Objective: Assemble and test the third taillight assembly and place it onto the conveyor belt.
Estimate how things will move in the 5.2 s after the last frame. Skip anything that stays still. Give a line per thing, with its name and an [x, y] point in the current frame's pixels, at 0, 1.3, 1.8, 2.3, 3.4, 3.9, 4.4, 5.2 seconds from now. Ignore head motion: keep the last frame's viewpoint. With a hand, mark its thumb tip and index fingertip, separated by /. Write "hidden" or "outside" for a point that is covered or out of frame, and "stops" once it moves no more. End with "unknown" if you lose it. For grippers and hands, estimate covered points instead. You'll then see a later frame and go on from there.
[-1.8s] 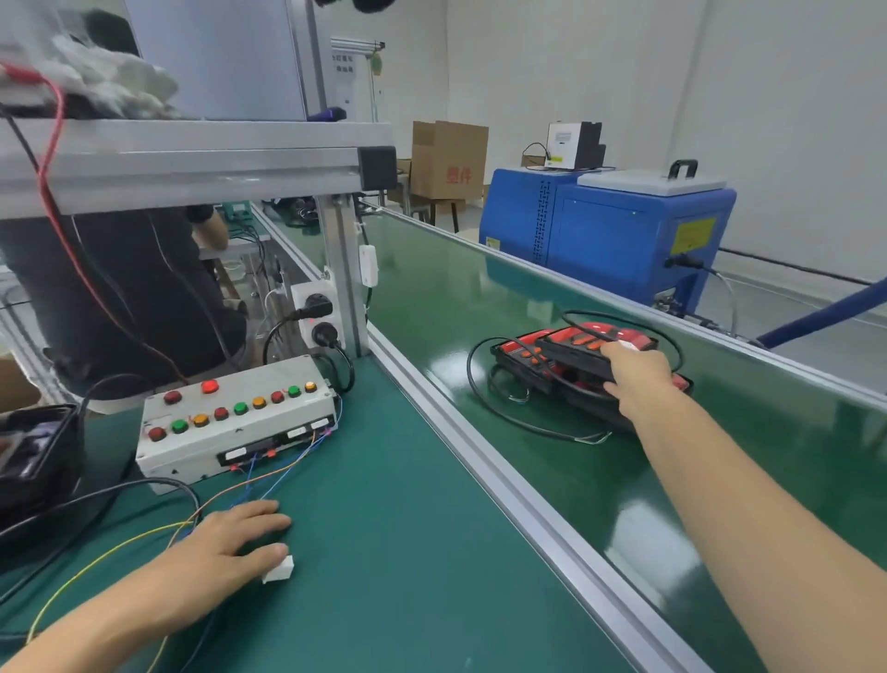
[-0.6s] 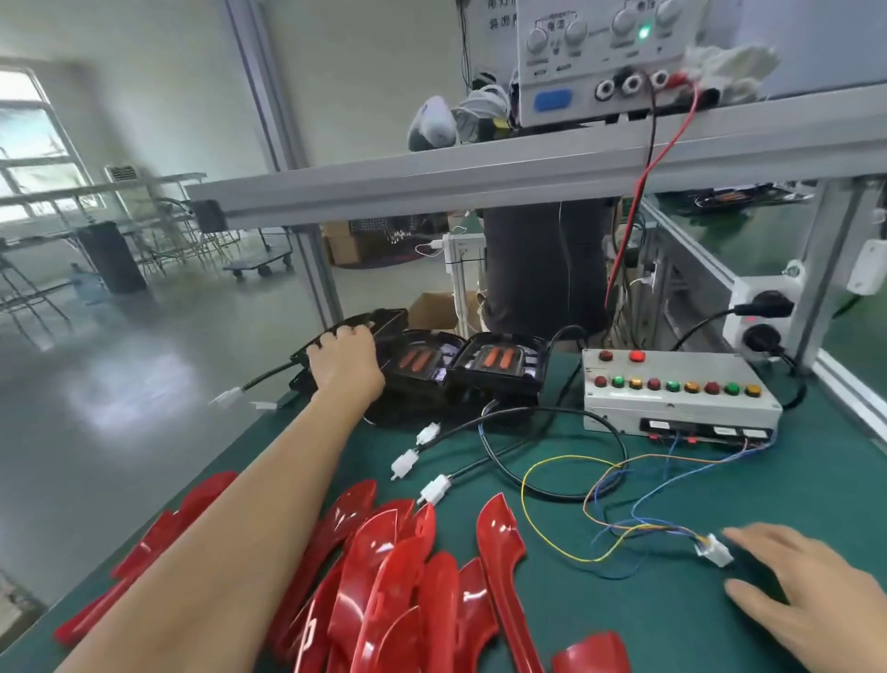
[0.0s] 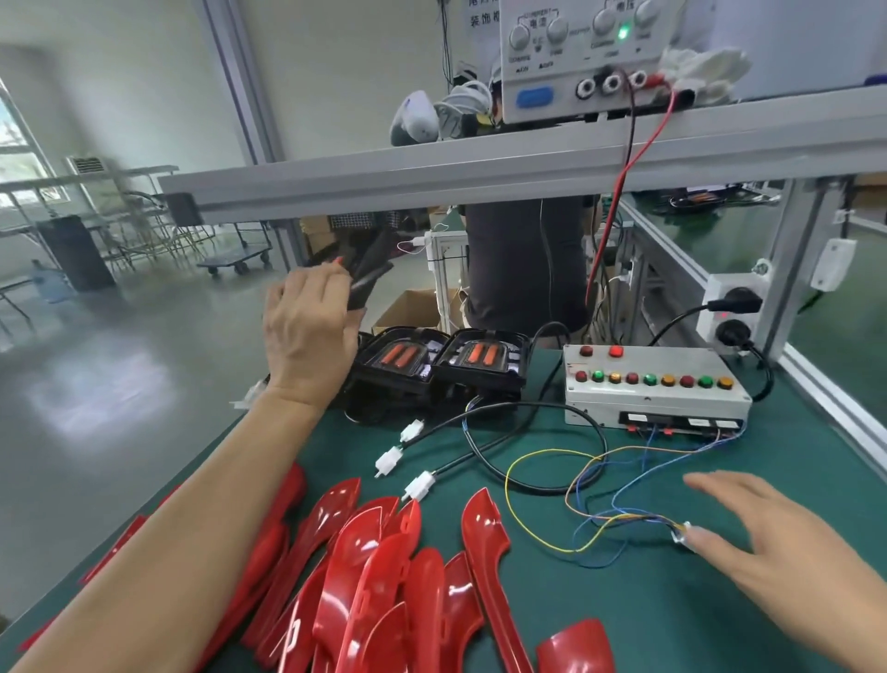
black taillight housing with cable: [353, 266] [701, 536] [736, 548] [724, 543] [717, 555] [709, 548] [717, 554] hidden
curved red lens cover: [577, 651] [546, 649] [639, 463] [779, 509] [757, 516] [746, 511] [757, 514] hidden
left hand: [350, 308]/[338, 285] [600, 672]/[569, 597] [653, 403]/[638, 411] [634, 463]/[634, 461] [709, 438]/[696, 433] [688, 435]/[682, 429] [696, 433]/[694, 422] unknown
right hand: [673, 522]/[668, 466] [752, 524]/[736, 540] [745, 496]/[709, 445] [817, 543]/[821, 555] [765, 591]/[751, 577] [753, 562]/[737, 551] [765, 583]/[752, 557] unknown

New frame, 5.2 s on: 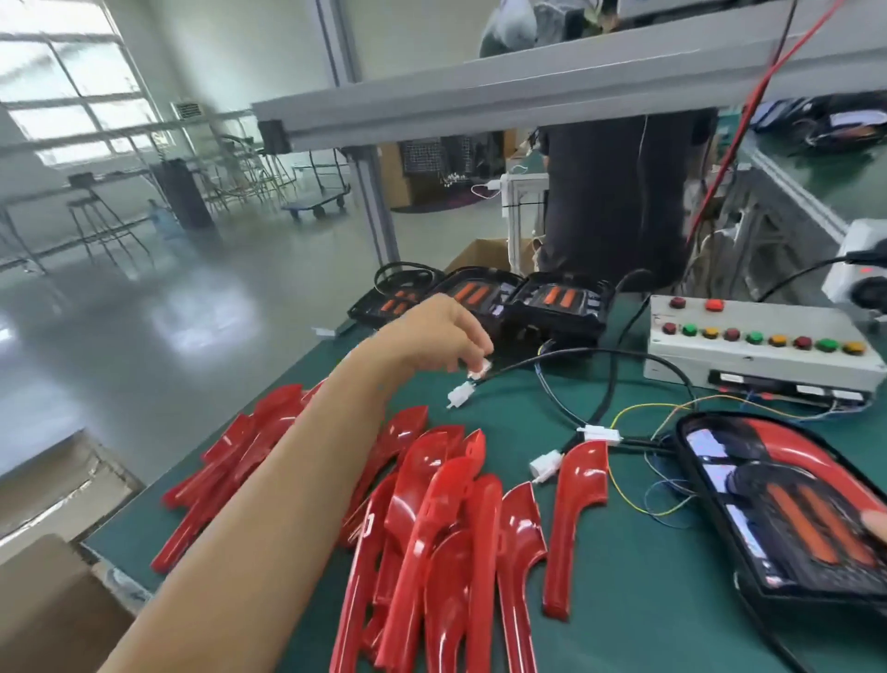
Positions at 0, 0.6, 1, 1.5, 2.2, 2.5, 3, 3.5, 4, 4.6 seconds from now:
black taillight housing with cable: hidden hidden hidden [778, 506] [809, 511] [826, 515] [838, 509] [864, 474] [876, 493] [859, 496]
curved red lens cover: hidden hidden hidden hidden [873, 481] outside outside outside outside outside
curved red lens cover: hidden hidden hidden [769, 409] [775, 471] [748, 478] [756, 474] [782, 461] [780, 470] [762, 470]

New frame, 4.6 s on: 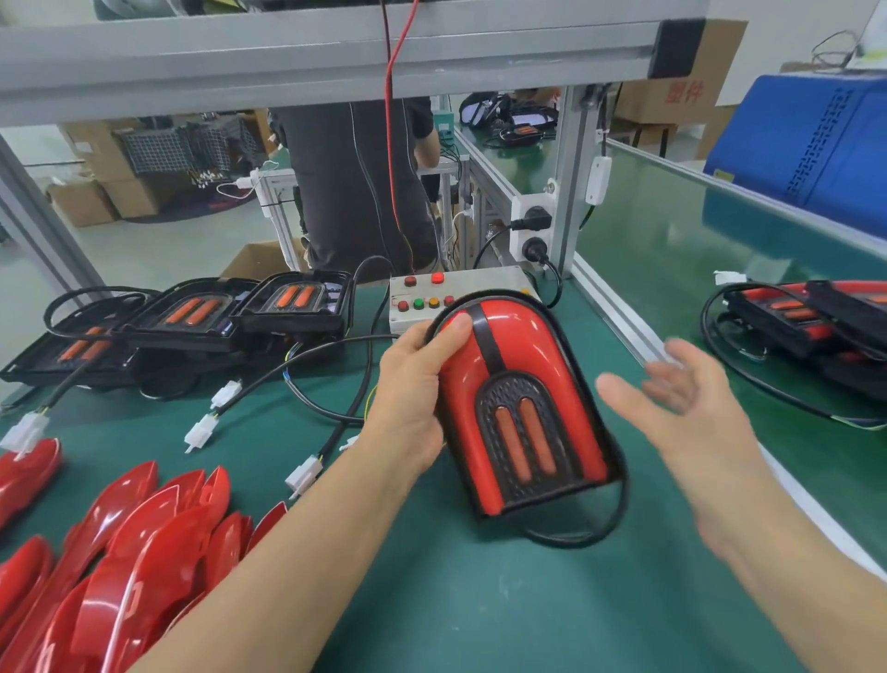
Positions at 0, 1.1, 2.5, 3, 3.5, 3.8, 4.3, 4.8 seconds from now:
black taillight housing with cable: [523, 409] [590, 377] [594, 357] [768, 281] [632, 363] [599, 393] [627, 379] [627, 379]
curved red lens cover: [565, 389] [625, 359] [643, 354] [809, 283] [682, 357] [630, 386] [643, 381] [657, 375]
curved red lens cover: [466, 412] [544, 351] [552, 317] [720, 245] [586, 347] [553, 375] [584, 352] [584, 352]
left hand: [472, 322]/[475, 316] [542, 345]/[574, 361] [525, 366]/[538, 342] [480, 404]/[489, 397] [441, 353]/[437, 350] [400, 342]/[422, 330] [467, 385]/[474, 402] [443, 380]/[454, 330]
right hand: [603, 385]/[639, 335] [663, 350]/[547, 336] [679, 297]/[584, 307] outside [688, 302]/[644, 315] [612, 346]/[608, 375] [531, 336]/[513, 328] [485, 342]/[467, 331]

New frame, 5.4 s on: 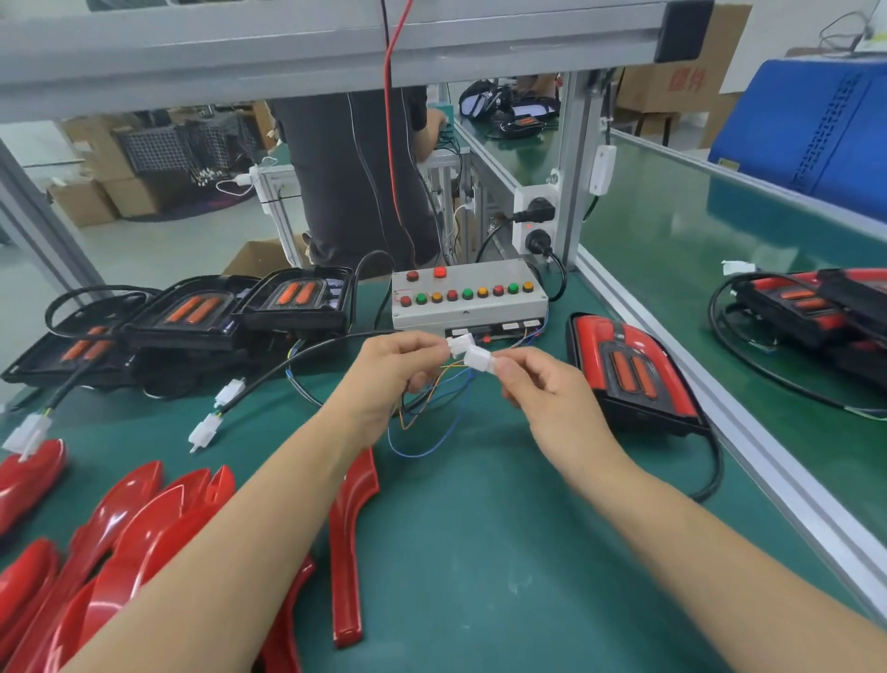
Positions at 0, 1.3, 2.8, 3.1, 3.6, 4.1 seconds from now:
black taillight housing with cable: [633, 372] [633, 372] [586, 374] [583, 374] [580, 366] [592, 378]
curved red lens cover: [665, 368] [665, 368] [622, 361] [618, 361] [622, 355] [639, 365]
curved red lens cover: [590, 351] [590, 351] [547, 362] [546, 360] [544, 351] [552, 362]
white test connector with colored wires: [460, 344] [460, 379] [448, 374] stops
left hand: [444, 355]/[452, 357] [452, 376]/[453, 380] [405, 339]/[400, 291] [406, 341]/[404, 292] [402, 333]/[401, 300] [507, 326]/[510, 273]
right hand: [496, 356]/[481, 366] [478, 397]/[467, 390] [627, 365]/[593, 369] [630, 369]/[595, 363] [627, 377]/[593, 377] [636, 391]/[613, 392]

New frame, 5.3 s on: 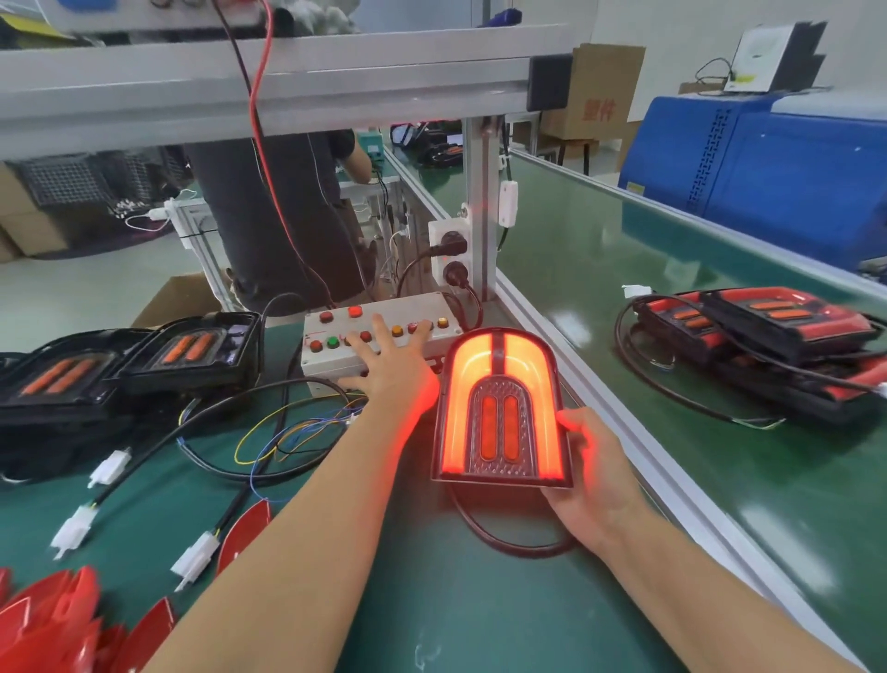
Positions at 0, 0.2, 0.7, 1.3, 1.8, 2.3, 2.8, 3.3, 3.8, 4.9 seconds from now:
black taillight housing with cable: [502, 409] [504, 410] [503, 410] [505, 411] [527, 421] [527, 421] [515, 417] [517, 413] [519, 417] [510, 432]
curved red lens cover: [543, 395] [546, 397] [547, 398] [543, 399] [542, 414] [542, 414] [544, 402] [549, 400] [553, 405] [554, 426]
curved red lens cover: [459, 395] [462, 396] [462, 396] [462, 401] [470, 392] [477, 384] [483, 403] [480, 402] [479, 404] [474, 412]
white test connector with colored wires: [359, 423] [359, 423] [359, 423] [359, 423] [365, 422] [296, 420] [386, 480] stops
left hand: [402, 376]/[428, 318] [403, 376]/[426, 317] [418, 363]/[429, 315] [377, 356]/[394, 306] [363, 429]/[373, 419] [303, 414]/[305, 408] [394, 386]/[384, 292] [393, 378]/[389, 302] [401, 386]/[398, 309] [459, 455]/[458, 469]
right hand: [546, 410]/[517, 412] [548, 410]/[525, 417] [547, 412]/[517, 406] [545, 408]/[534, 419] [398, 413]/[401, 386] [386, 428]/[403, 430] [510, 420]/[570, 355] [522, 433]/[563, 383] [519, 430]/[568, 387] [607, 506]/[620, 509]

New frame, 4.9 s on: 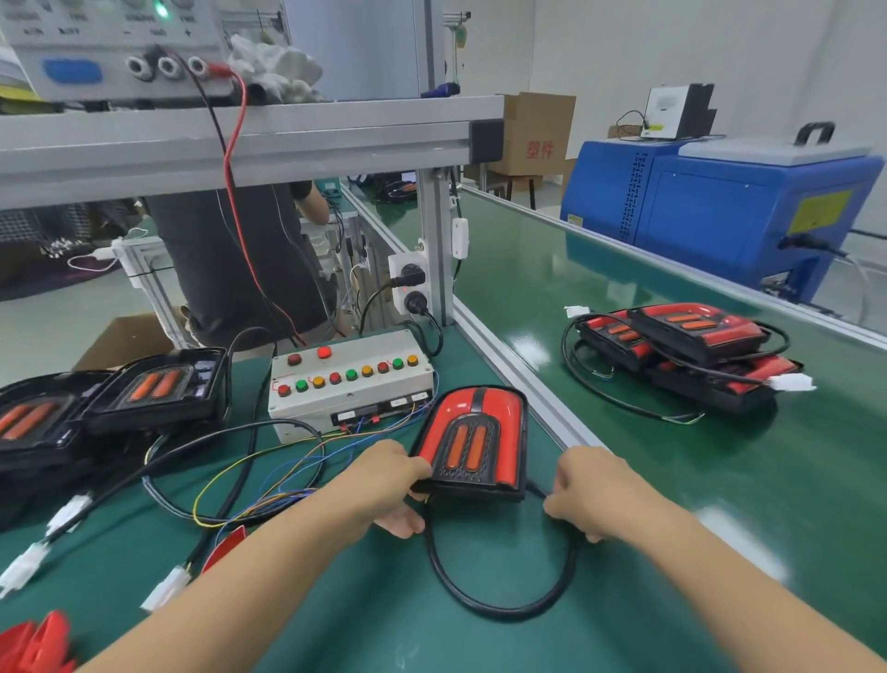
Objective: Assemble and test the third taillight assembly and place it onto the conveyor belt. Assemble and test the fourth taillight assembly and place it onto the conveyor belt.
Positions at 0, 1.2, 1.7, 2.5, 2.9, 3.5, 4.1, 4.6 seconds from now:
black taillight housing with cable: [158, 391] [158, 391] [158, 391] [158, 391] [141, 399] [154, 377] [304, 437] [385, 426]
curved red lens cover: [224, 548] [224, 548] [224, 548] [224, 548] [224, 548] [224, 548] [224, 548] [298, 590]

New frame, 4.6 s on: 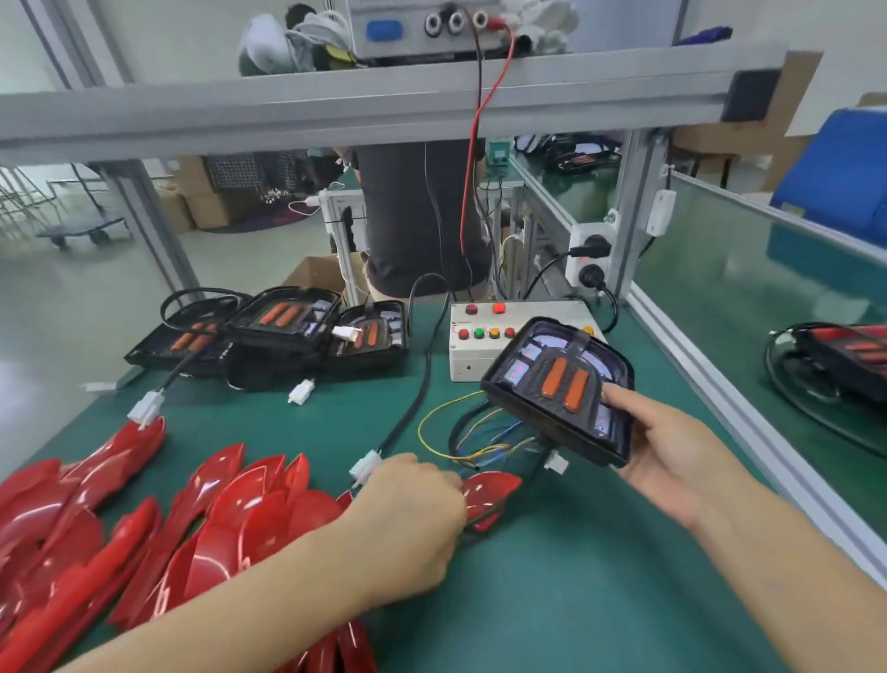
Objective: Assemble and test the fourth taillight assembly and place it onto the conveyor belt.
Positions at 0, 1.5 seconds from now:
black taillight housing with cable: [561, 386] [580, 470]
curved red lens cover: [471, 502] [471, 409]
left hand: [444, 515]/[432, 511] [460, 355]/[471, 338]
right hand: [594, 391]/[568, 386] [581, 423]/[588, 390]

